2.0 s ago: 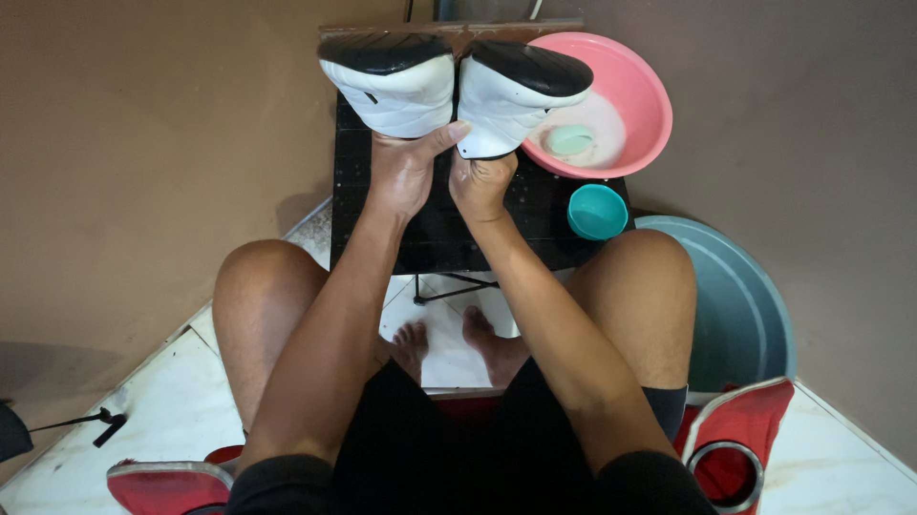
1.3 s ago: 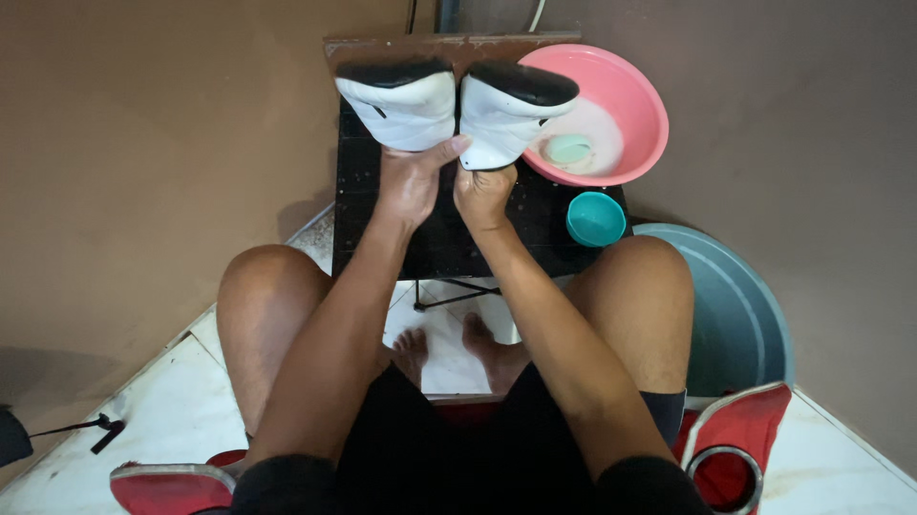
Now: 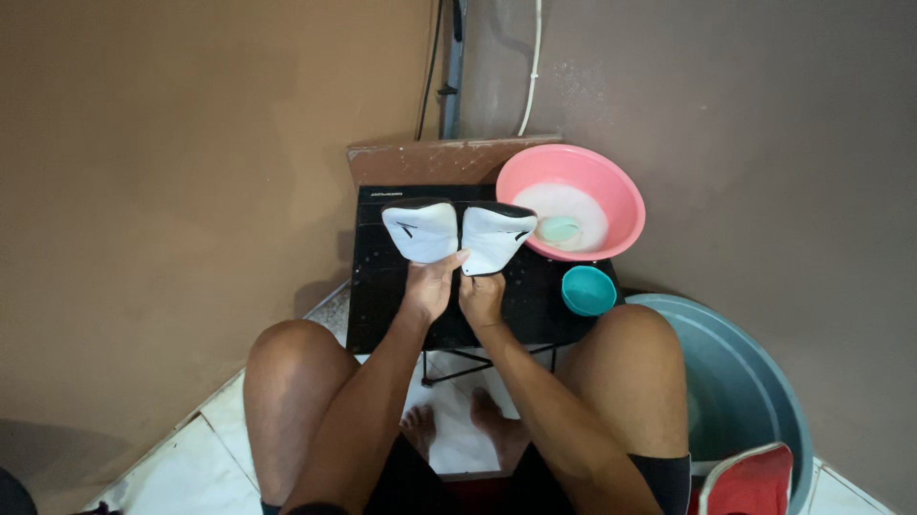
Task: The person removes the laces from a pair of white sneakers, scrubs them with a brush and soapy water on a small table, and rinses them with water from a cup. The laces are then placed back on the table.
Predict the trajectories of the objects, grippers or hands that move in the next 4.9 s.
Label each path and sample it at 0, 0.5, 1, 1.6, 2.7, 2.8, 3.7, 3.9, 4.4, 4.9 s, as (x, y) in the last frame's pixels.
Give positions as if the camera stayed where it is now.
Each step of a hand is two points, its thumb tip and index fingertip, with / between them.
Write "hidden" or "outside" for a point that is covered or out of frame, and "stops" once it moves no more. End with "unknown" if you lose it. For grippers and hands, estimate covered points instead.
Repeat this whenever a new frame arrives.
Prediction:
white sneaker with black logo: (423, 232) (420, 231) (408, 147) (388, 162) (390, 158) (391, 157) (389, 174) stops
white sneaker with black logo: (494, 236) (494, 234) (473, 154) (435, 159) (438, 156) (435, 171) stops
black shoelace: hidden hidden hidden hidden hidden hidden hidden hidden (493, 257) (493, 227)
left hand: (471, 254)/(444, 217) (467, 250)/(442, 215) (451, 173)/(435, 188) (412, 164)/(407, 179) (407, 160)/(399, 178) (391, 163)/(399, 184) (450, 277)/(453, 260) (470, 305)/(480, 281) (474, 311)/(472, 296) (497, 252)/(470, 209)
right hand: (463, 258)/(461, 270) (463, 258)/(460, 267) (445, 205)/(443, 208) (419, 188)/(420, 183) (414, 191)/(417, 170) (430, 198)/(423, 184) (497, 266)/(498, 274) (505, 266)/(501, 271) (508, 237)/(501, 233) (502, 208)/(498, 205)

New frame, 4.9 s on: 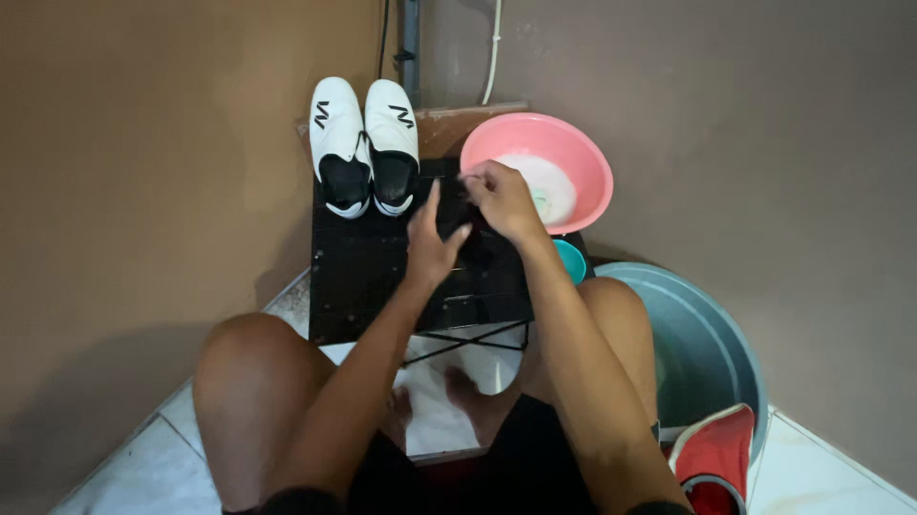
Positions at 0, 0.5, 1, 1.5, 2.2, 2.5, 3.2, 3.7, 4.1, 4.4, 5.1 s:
black shoelace: (460, 200) (481, 167) (454, 198) (408, 181) (428, 196) (438, 186) (450, 195) (475, 183) (484, 191) (489, 199) (482, 200)
left hand: (465, 226)/(435, 182) (441, 202)/(439, 205) (418, 164)/(435, 168) (409, 154)/(427, 131) (429, 182)/(435, 202) (437, 188)/(438, 200) (475, 239)/(477, 256) (467, 238)/(474, 262) (469, 244)/(461, 274) (468, 246)/(463, 277) (424, 240)/(433, 264)
right hand: (468, 179)/(464, 176) (520, 143)/(508, 136) (489, 214)/(480, 211) (437, 243)/(431, 251) (432, 187)/(422, 168) (446, 170)/(434, 160) (457, 145)/(448, 133) (517, 117)/(505, 109) (534, 109)/(523, 100) (543, 114)/(531, 104) (552, 138)/(538, 135)

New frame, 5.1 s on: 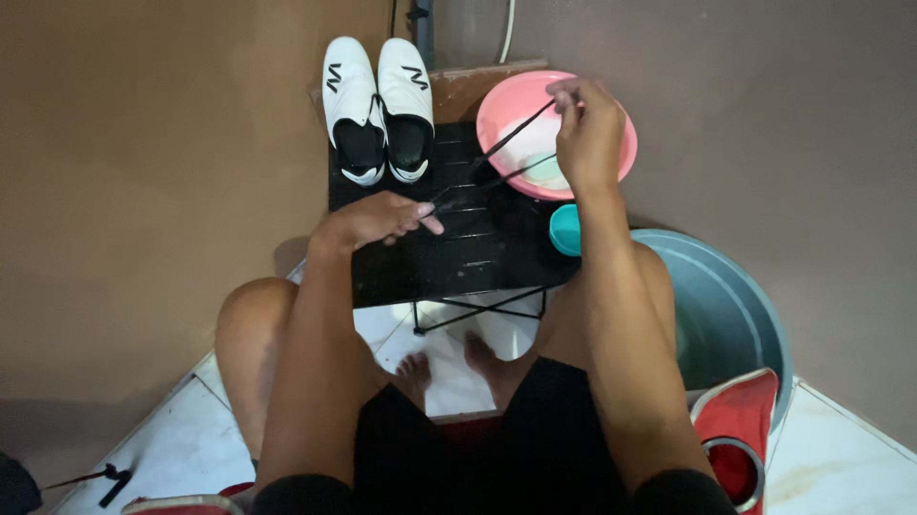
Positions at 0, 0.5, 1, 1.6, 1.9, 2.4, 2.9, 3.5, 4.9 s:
black shoelace: (491, 163) (446, 240) (452, 239) (445, 238) hidden hidden hidden hidden hidden
black shoelace: hidden hidden hidden hidden (411, 227) (420, 166) (432, 117) (420, 131) (445, 160)
left hand: (432, 205)/(442, 230) (386, 254)/(383, 255) (390, 258)/(385, 255) (384, 254)/(374, 244) (384, 237)/(377, 231) (427, 176)/(429, 150) (400, 119)/(411, 118) (416, 139)/(425, 136) (401, 186)/(400, 214)
right hand: (566, 94)/(550, 91) (509, 230)/(506, 235) (519, 218)/(522, 226) (507, 226)/(515, 227) (422, 238)/(438, 234) (426, 166)/(419, 162) (462, 128)/(462, 131) (419, 135)/(410, 125) (501, 113)/(519, 128)

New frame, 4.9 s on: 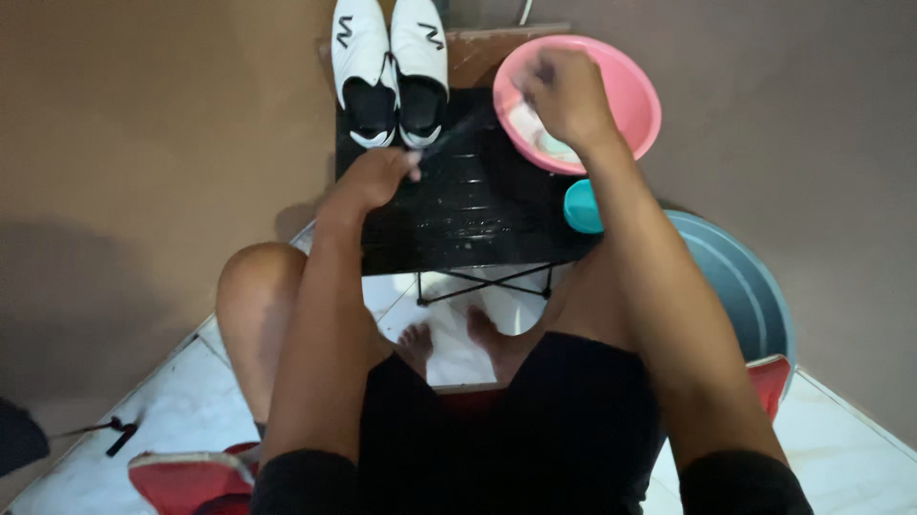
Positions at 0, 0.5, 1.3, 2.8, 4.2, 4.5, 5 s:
black shoelace: (464, 127) (455, 216) (450, 223) hidden hidden hidden hidden
mint green scrub brush: (556, 142) (556, 142) (556, 142) (556, 142) (391, 177) (482, 169) (464, 169)
left hand: (418, 152)/(415, 182) (378, 216)/(372, 213) (399, 236)/(396, 224) (385, 183)/(383, 166) (388, 204)/(384, 200) (386, 203)/(377, 208) (369, 204)/(361, 211)
right hand: (526, 79)/(545, 96) (529, 204)/(529, 204) (506, 214)/(507, 213) (565, 140)/(572, 114) (377, 178)/(399, 187) (474, 171)/(489, 175) (455, 175)/(474, 180)

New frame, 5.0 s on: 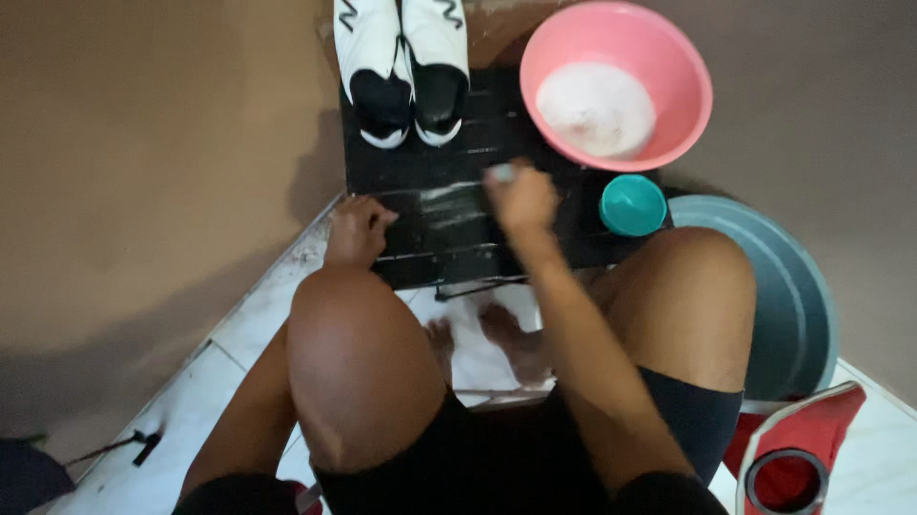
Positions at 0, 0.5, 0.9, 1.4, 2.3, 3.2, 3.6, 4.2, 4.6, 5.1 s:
mint green scrub brush: (503, 176) (495, 175) (418, 195) (406, 194) (477, 150) (507, 159) (422, 191) (443, 182) (392, 222) (447, 167)
left hand: (394, 213)/(386, 221) (388, 216)/(377, 224) (384, 217)/(376, 224) (382, 218)/(377, 224) (379, 226)/(371, 232) (368, 232)/(364, 238) (370, 244)/(362, 248) (376, 243)/(366, 252) (372, 245)/(365, 248) (380, 246)/(371, 249)
right hand: (490, 179)/(510, 182) (485, 174)/(500, 184) (405, 199)/(421, 205) (394, 198)/(410, 197) (462, 153)/(489, 157) (497, 160)/(511, 166) (410, 198)/(419, 208) (441, 186)/(450, 186) (381, 228)/(392, 224) (436, 180)/(457, 178)

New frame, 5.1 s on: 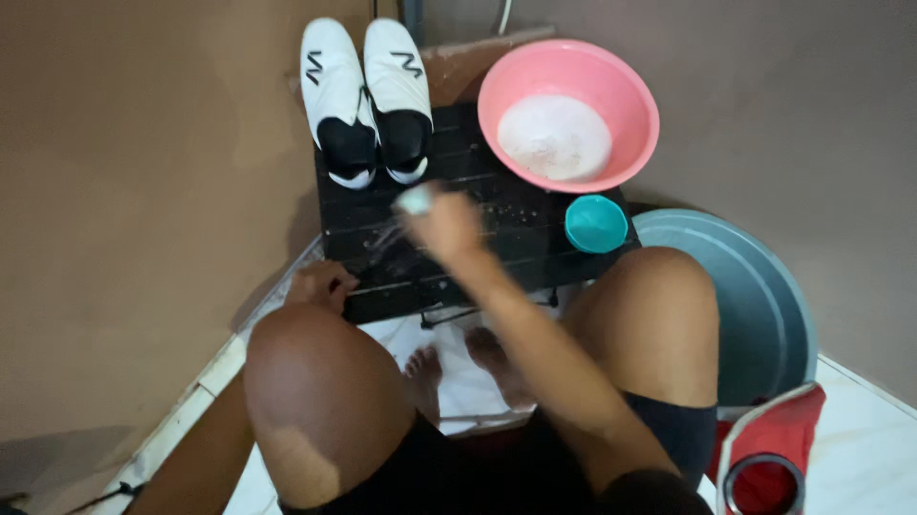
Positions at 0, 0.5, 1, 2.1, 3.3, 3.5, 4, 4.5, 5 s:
mint green scrub brush: (415, 202) (458, 188) (542, 139) (362, 265) (414, 217) (477, 173) (467, 190) (417, 222) (377, 255)
right hand: (407, 214)/(428, 211) (447, 194)/(464, 186) (537, 133)/(561, 120) (346, 269)/(369, 261) (403, 229)/(415, 231) (468, 176)/(491, 171) (455, 197)/(478, 194) (409, 231)/(420, 236) (365, 261)/(381, 266)

